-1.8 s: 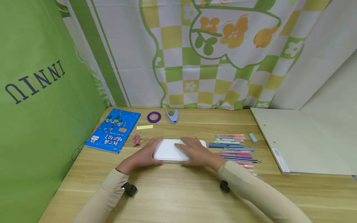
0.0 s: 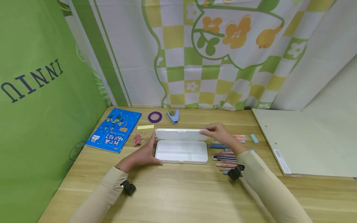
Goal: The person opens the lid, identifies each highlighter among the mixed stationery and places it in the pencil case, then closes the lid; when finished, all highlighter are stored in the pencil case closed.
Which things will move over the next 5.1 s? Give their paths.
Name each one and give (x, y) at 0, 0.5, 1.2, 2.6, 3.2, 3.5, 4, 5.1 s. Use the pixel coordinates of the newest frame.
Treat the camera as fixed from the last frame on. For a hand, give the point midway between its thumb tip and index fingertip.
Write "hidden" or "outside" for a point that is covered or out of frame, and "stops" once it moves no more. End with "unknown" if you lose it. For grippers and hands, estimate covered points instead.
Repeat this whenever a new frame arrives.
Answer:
coral-tipped highlighter: hidden hidden hidden (220, 133) (184, 147) stops
right hand: (201, 130) (207, 122) (229, 126) (218, 132) (184, 147) (183, 148) (196, 139) (233, 136)

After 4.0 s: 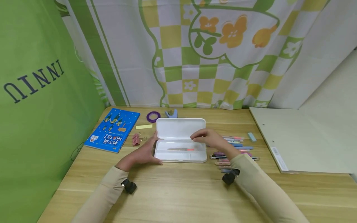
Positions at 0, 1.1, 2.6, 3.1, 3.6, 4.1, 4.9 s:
orange-tipped highlighter: (230, 138) (230, 137) (184, 146) stops
right hand: (195, 138) (230, 135) (187, 144) (190, 143) (215, 133) (229, 137) (228, 132)

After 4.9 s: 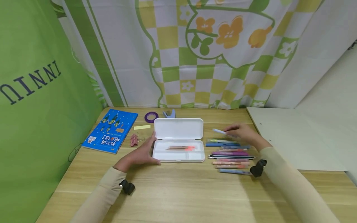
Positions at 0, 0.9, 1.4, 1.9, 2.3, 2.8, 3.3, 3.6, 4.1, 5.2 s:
pale blue and white highlighter: (226, 133) (182, 144) stops
yellow highlighter: (223, 141) (223, 141) (223, 141) (223, 141) (223, 141) (223, 141) (222, 141) (219, 138) (182, 146) (181, 145)
right hand: (225, 132) (185, 142) (183, 142) (197, 135) (220, 133) (225, 139) (224, 140) (220, 138) (192, 143) (192, 138)

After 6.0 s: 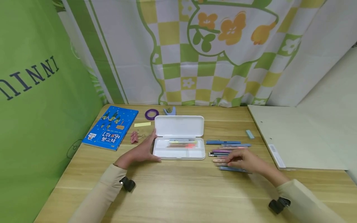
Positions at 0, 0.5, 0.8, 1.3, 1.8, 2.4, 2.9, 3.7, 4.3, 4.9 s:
blue highlighter: (234, 169) (235, 171) (234, 170) (215, 159) (174, 152) (171, 155) stops
pink highlighter: (233, 158) (233, 158) (233, 158) (233, 158) (233, 158) (233, 158) (233, 158) (233, 158) (233, 158) (227, 152)
right hand: (228, 163) (231, 169) (230, 167) (210, 156) (172, 150) (168, 152) (192, 141) (231, 156) (230, 156) (225, 152)

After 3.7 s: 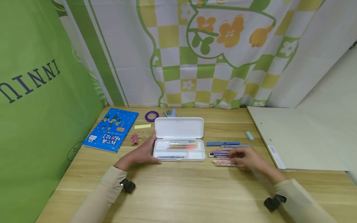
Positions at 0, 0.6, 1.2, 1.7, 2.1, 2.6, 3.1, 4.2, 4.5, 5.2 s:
pink highlighter: (232, 159) (233, 159) (226, 154) (189, 149) (172, 153) stops
gray-blue highlighter: (235, 146) (235, 146) (235, 146) (235, 146) (235, 146) (235, 146) hidden (235, 144) (234, 144) (180, 149)
right hand: (231, 157) (230, 157) (225, 153) (187, 148) (168, 152) (173, 150) (210, 143) (239, 144) (237, 143) (183, 149)

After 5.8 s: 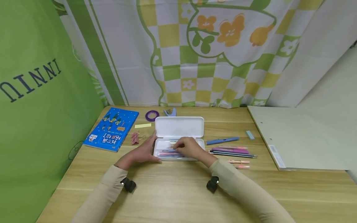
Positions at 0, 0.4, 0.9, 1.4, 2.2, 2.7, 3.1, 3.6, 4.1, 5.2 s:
peach-pink highlighter: (233, 147) (233, 147) (233, 147) (232, 147) (232, 147) (226, 143) (195, 147) (173, 154) stops
right hand: (177, 149) (176, 150) (187, 146) (226, 143) (232, 145) (226, 141) (196, 146) (173, 153) (177, 153) (218, 145)

